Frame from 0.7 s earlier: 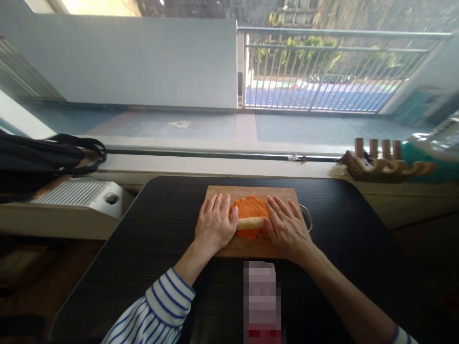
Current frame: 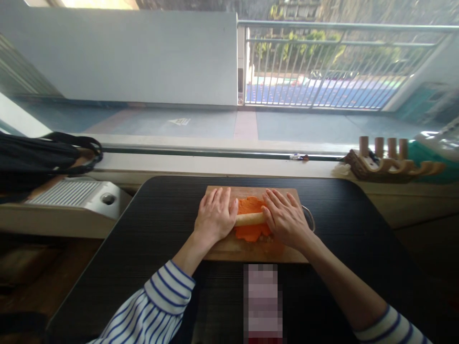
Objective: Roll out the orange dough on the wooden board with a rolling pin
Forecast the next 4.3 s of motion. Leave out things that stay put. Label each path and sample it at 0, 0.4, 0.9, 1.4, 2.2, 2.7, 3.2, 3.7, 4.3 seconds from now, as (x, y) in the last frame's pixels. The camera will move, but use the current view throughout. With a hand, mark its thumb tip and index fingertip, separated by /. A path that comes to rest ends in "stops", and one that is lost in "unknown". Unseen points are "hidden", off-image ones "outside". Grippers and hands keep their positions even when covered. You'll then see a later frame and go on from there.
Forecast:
wooden rolling pin: (250, 219) (249, 213) (251, 218) (256, 231) (253, 225) (252, 218) (249, 212) (249, 207) (250, 203)
left hand: (235, 201)/(229, 189) (234, 191)/(227, 181) (237, 201)/(230, 189) (240, 225)/(232, 204) (238, 213)/(232, 196) (238, 202)/(231, 187) (237, 188)/(229, 178) (237, 179)/(231, 171) (238, 173)/(233, 173)
right hand: (265, 208)/(262, 196) (262, 197)/(261, 188) (266, 207)/(264, 195) (271, 234)/(269, 213) (267, 221)/(267, 204) (265, 208)/(263, 197) (264, 196)/(262, 189) (266, 189)/(263, 183) (266, 184)/(263, 181)

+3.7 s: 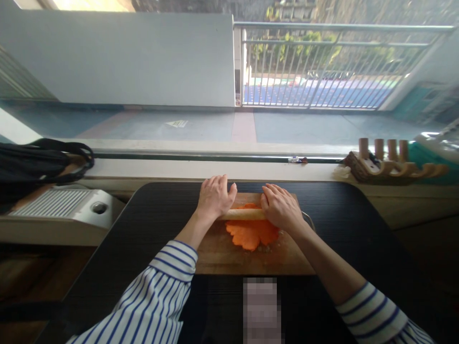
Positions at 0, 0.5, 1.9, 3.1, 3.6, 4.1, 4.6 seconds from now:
left hand: (234, 185)/(228, 177) (235, 179)/(231, 178) (235, 203)/(228, 192) (236, 185)/(229, 181) (236, 180)/(229, 177) (237, 178)/(231, 178) (237, 195)/(232, 190)
right hand: (264, 195)/(262, 189) (265, 189)/(261, 186) (266, 204)/(263, 197) (265, 192)/(262, 189) (265, 187)/(262, 184) (264, 183)/(262, 187) (264, 198)/(263, 189)

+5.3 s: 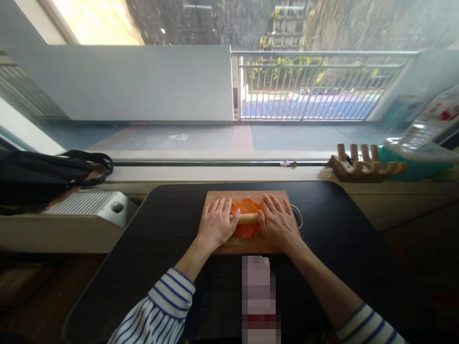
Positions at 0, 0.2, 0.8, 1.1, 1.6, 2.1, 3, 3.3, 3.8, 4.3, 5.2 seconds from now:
wooden rolling pin: (248, 219) (249, 223) (250, 228) (258, 225) (252, 222) (248, 218) (245, 219) (247, 218) (246, 219) (246, 220) (242, 217)
left hand: (238, 211)/(231, 199) (238, 219)/(231, 205) (235, 236)/(235, 224) (251, 237)/(245, 227) (249, 231)/(240, 212) (245, 223)/(235, 205) (246, 224)/(233, 204) (246, 226)/(234, 207) (246, 227)/(232, 205) (246, 227)/(232, 207) (242, 222)/(230, 202)
right hand: (261, 212)/(260, 199) (262, 221)/(260, 206) (267, 231)/(262, 222) (276, 224)/(268, 215) (260, 207)/(259, 197) (254, 196)/(251, 191) (254, 194)/(251, 190) (255, 195)/(252, 192) (255, 195)/(253, 188) (256, 195)/(253, 191) (252, 192)/(248, 189)

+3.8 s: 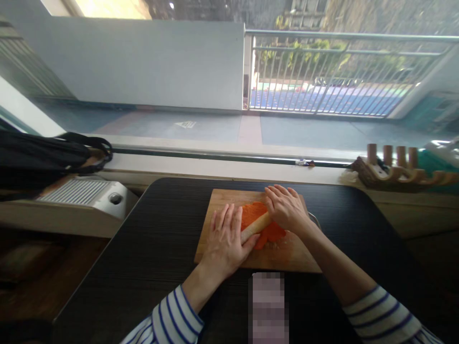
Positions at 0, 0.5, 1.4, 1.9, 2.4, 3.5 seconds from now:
wooden rolling pin: (256, 226) (255, 226) (252, 222) (256, 225) (251, 218) (249, 216)
left hand: (256, 235)/(240, 208) (256, 236)/(240, 210) (252, 230)/(238, 205) (250, 232)/(237, 210) (240, 215)/(229, 198) (236, 210)/(228, 195)
right hand: (268, 197)/(265, 189) (269, 198)/(264, 192) (264, 194)/(259, 190) (270, 200)/(266, 193) (261, 191)/(256, 187) (257, 190)/(253, 185)

